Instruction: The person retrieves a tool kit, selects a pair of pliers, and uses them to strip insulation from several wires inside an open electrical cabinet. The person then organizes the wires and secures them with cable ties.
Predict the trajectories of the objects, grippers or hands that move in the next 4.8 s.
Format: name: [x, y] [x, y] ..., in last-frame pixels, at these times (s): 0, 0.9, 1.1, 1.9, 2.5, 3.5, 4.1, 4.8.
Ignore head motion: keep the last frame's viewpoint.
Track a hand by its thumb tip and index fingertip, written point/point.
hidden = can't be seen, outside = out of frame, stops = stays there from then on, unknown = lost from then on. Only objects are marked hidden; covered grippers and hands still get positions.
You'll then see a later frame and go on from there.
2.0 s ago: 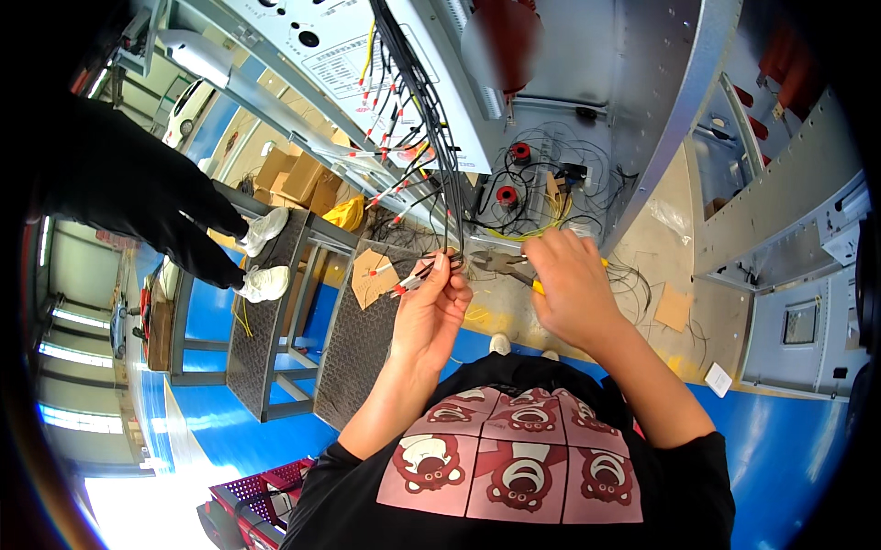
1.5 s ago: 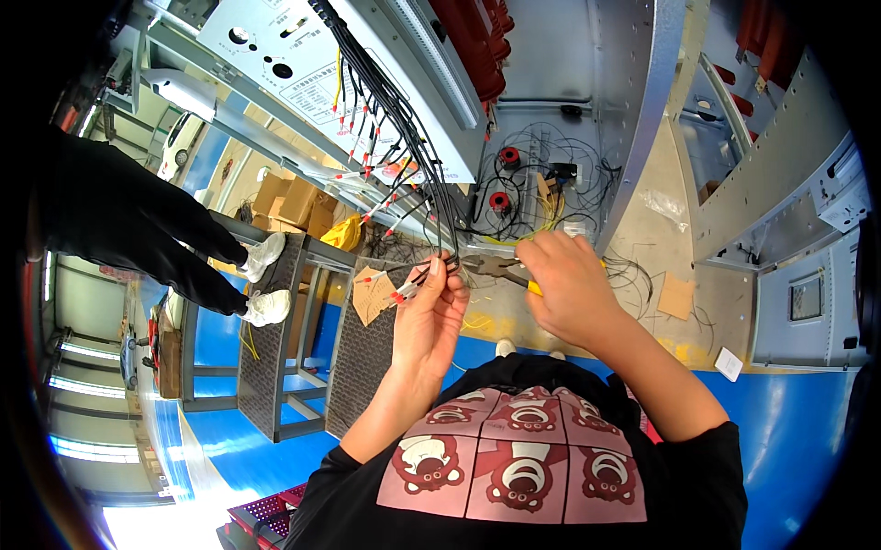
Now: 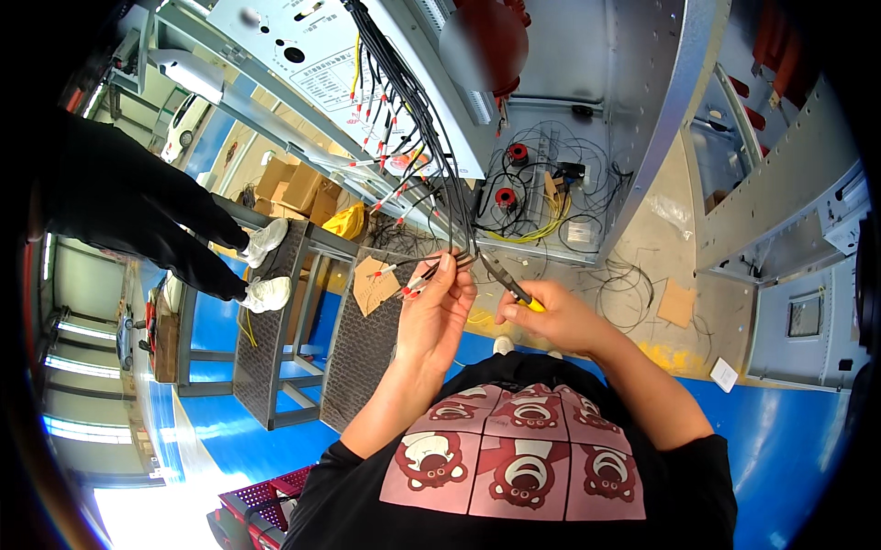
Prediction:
yellow-handled pliers: [516, 291] [511, 308] [506, 319] [481, 308] [367, 291] [370, 319] [375, 373] [346, 365]
bundle of black and yellow wires with red tips: [421, 126] [405, 73] stops
left hand: [441, 259]/[449, 252] [463, 279]/[451, 255] [494, 295]/[487, 262] [450, 281]/[449, 268] [379, 282]/[386, 267] [384, 324]/[393, 330] [381, 380]/[385, 380] [355, 295]/[353, 292]
right hand: [501, 313]/[502, 315] [503, 322]/[486, 311] [502, 334]/[492, 335] [491, 330]/[479, 318] [417, 310]/[407, 308] [379, 309]/[387, 311] [443, 311]/[450, 316] [406, 260]/[407, 259]

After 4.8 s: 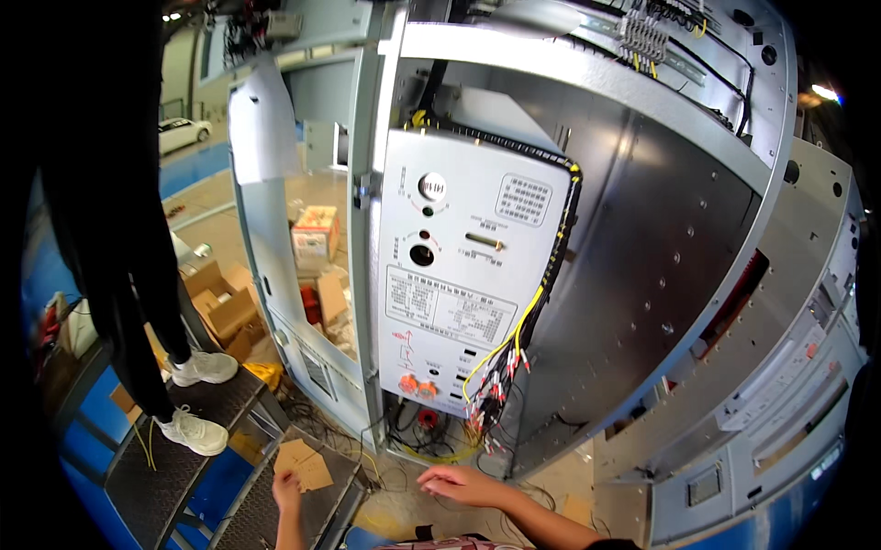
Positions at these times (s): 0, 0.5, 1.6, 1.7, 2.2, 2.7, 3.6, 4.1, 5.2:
bundle of black and yellow wires with red tips: [516, 344] [516, 344] [481, 343] [483, 340] [496, 337] [497, 339] [493, 340] [485, 335] [481, 337]
black spiral cable wrap: [566, 227] [566, 227] [546, 244] [550, 240] [552, 238] [555, 241] [559, 235] stops
left hand: [288, 478]/[285, 473] [515, 314]/[507, 282] [495, 328]/[486, 308] [495, 328]/[486, 309] [512, 331]/[499, 317] [512, 303]/[507, 314] [505, 335]/[501, 324] [499, 331]/[487, 319] [507, 325]/[507, 316]
right hand: [427, 484]/[418, 481] [563, 295]/[563, 277] [507, 312]/[506, 302] [509, 314]/[509, 306] [520, 316]/[525, 309] [521, 313]/[510, 302] [521, 313]/[517, 310] [503, 312]/[497, 299] [517, 304]/[508, 307]

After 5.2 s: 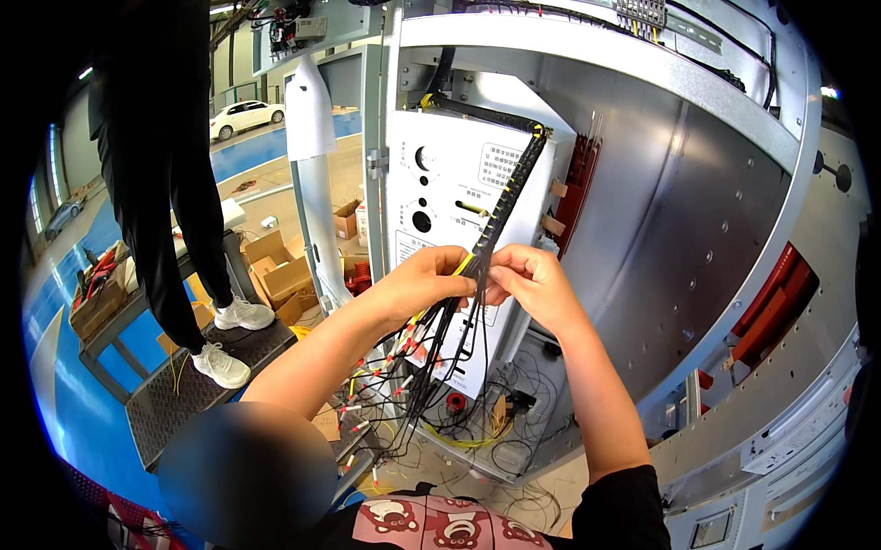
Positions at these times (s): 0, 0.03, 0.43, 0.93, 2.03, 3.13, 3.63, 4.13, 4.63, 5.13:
bundle of black and yellow wires with red tips: [457, 300] [457, 303] [463, 297] [466, 301] [465, 308] [498, 302] [482, 306] [479, 289] [501, 278] [481, 289]
black spiral cable wrap: [511, 192] [511, 194] [512, 190] [506, 181] [511, 195] [534, 199] [530, 198] [533, 196] [535, 197] [523, 197]
left hand: [474, 288]/[481, 282] [474, 288]/[482, 283] [482, 293]/[489, 287] [486, 288]/[493, 283] [480, 269]/[471, 254] [496, 266]/[497, 263] [500, 290]/[516, 252] [495, 256]/[501, 253] [477, 217]/[496, 230] [490, 267]/[497, 250]
right hand: [491, 270]/[483, 273] [491, 272]/[483, 274] [496, 266]/[498, 258] [497, 262]/[495, 263] [480, 289]/[483, 282] [521, 262]/[515, 248] [483, 279]/[489, 286] [501, 256]/[496, 245] [552, 247]/[547, 234] [517, 253]/[517, 258]

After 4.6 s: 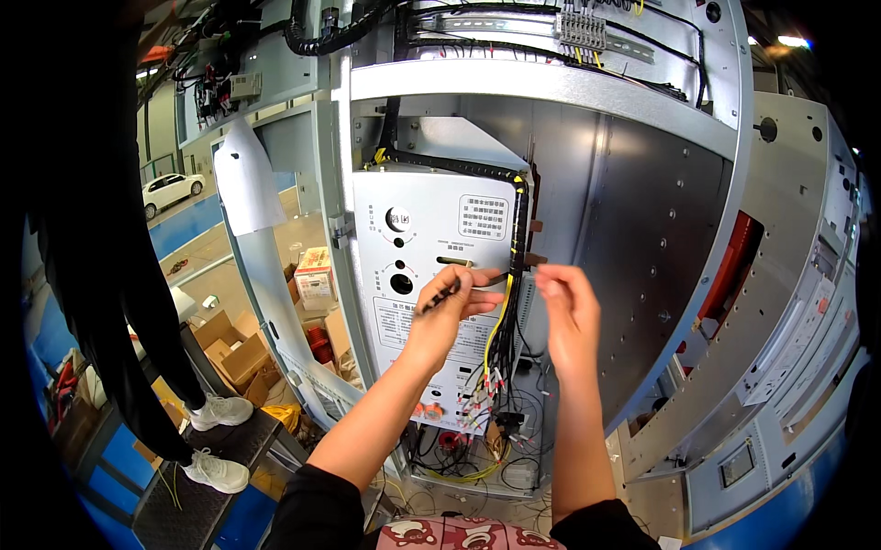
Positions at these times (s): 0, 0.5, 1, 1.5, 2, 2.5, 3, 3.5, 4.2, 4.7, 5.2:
bundle of black and yellow wires with red tips: [504, 323] [480, 337] [515, 332] [472, 333] [503, 342] [487, 332] [500, 321] [551, 286] [541, 247] [516, 261] [512, 259]
black spiral cable wrap: [518, 241] [500, 241] [525, 240] [490, 235] [516, 236] [502, 233] [519, 225] [531, 173] [522, 191] [495, 167] [492, 160]
left hand: [468, 271]/[486, 279] [480, 313]/[482, 296] [486, 313]/[486, 273] [452, 291]/[464, 297] [500, 284]/[495, 292] [496, 291]/[499, 302] [498, 290]/[488, 278] [533, 253]/[535, 230] [535, 173]/[542, 162] [509, 212]/[512, 210] [512, 215]/[512, 217]
right hand: [545, 284]/[537, 272] [507, 295]/[507, 300] [534, 300]/[541, 294] [492, 294]/[472, 278] [502, 327]/[507, 314] [502, 289]/[494, 282] [497, 389]/[496, 379] [533, 199]/[533, 156] [513, 220]/[507, 215] [508, 248]/[499, 248] [506, 270]/[496, 269]

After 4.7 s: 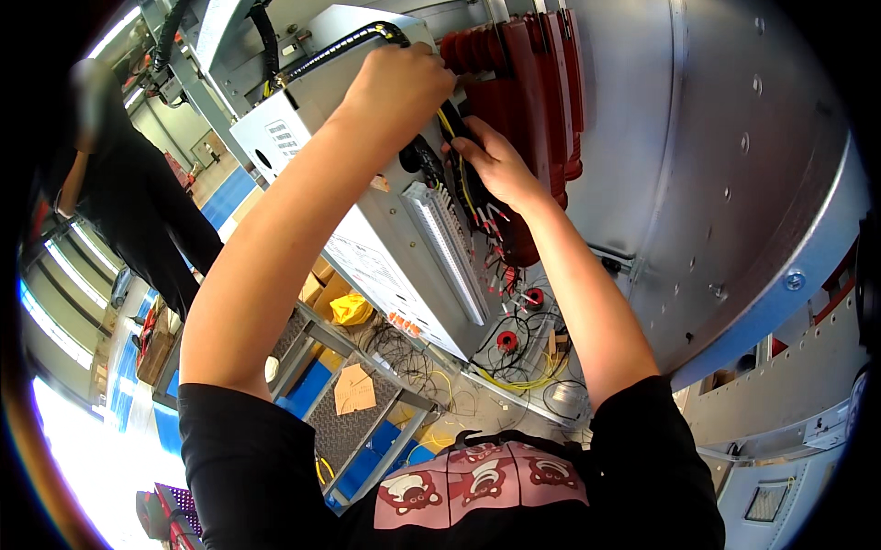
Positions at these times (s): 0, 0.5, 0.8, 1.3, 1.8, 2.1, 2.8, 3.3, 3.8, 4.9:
bundle of black and yellow wires with red tips: [461, 158] [458, 156] [455, 154] [439, 162] [444, 163] [447, 162] [449, 169] stops
black spiral cable wrap: [396, 37] [384, 32] [387, 34] [395, 71] [401, 65] stops
left hand: [415, 94]/[428, 88] [424, 96]/[430, 98] [429, 102]/[443, 91] [388, 272]/[402, 260] [478, 253]/[483, 234] [460, 227]/[466, 209] [463, 239]/[461, 219] [439, 223]/[448, 224] [419, 217]/[429, 222] [422, 214]/[432, 221]
right hand: [454, 140]/[447, 140] [459, 171]/[458, 167] [455, 174]/[465, 172] [446, 180]/[459, 183] [449, 179]/[456, 183] [450, 180]/[451, 193] [446, 184]/[461, 198] [452, 186]/[455, 198] [450, 184]/[458, 198] [447, 178]/[451, 200]

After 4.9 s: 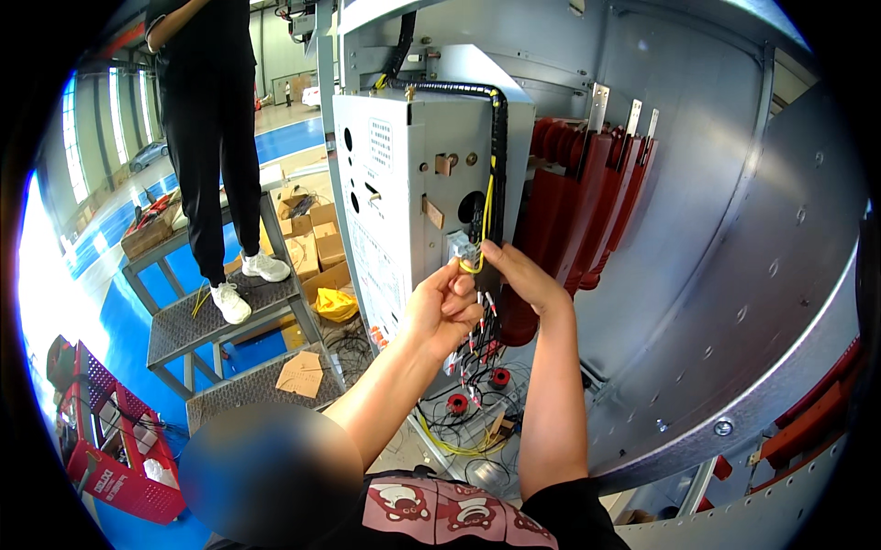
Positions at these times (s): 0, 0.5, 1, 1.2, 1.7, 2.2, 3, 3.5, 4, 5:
bundle of black and yellow wires with red tips: [491, 234] [504, 253] [442, 259] [437, 254] [417, 255] [395, 213] [318, 240] [355, 249] [334, 250] [346, 240]
black spiral cable wrap: [500, 126] [488, 132] [451, 126] [450, 130] [440, 128] [437, 109] [347, 152] [380, 167] [343, 160] [360, 146]
left hand: [452, 257]/[458, 268] [509, 332]/[511, 314] [457, 246]/[452, 214] [454, 245]/[451, 215] [408, 210]/[416, 200] [394, 149]/[428, 153] [317, 202]/[346, 190] [366, 208]/[378, 206] [337, 203]/[353, 172] [368, 189]/[367, 189]
right hand: [486, 239]/[478, 258] [504, 265]/[498, 275] [459, 285]/[461, 296] [457, 211]/[464, 175] [435, 244]/[437, 236] [428, 125]/[436, 115] [294, 249]/[287, 241] [372, 215]/[372, 197] [311, 270]/[320, 260] [325, 241]/[340, 226]

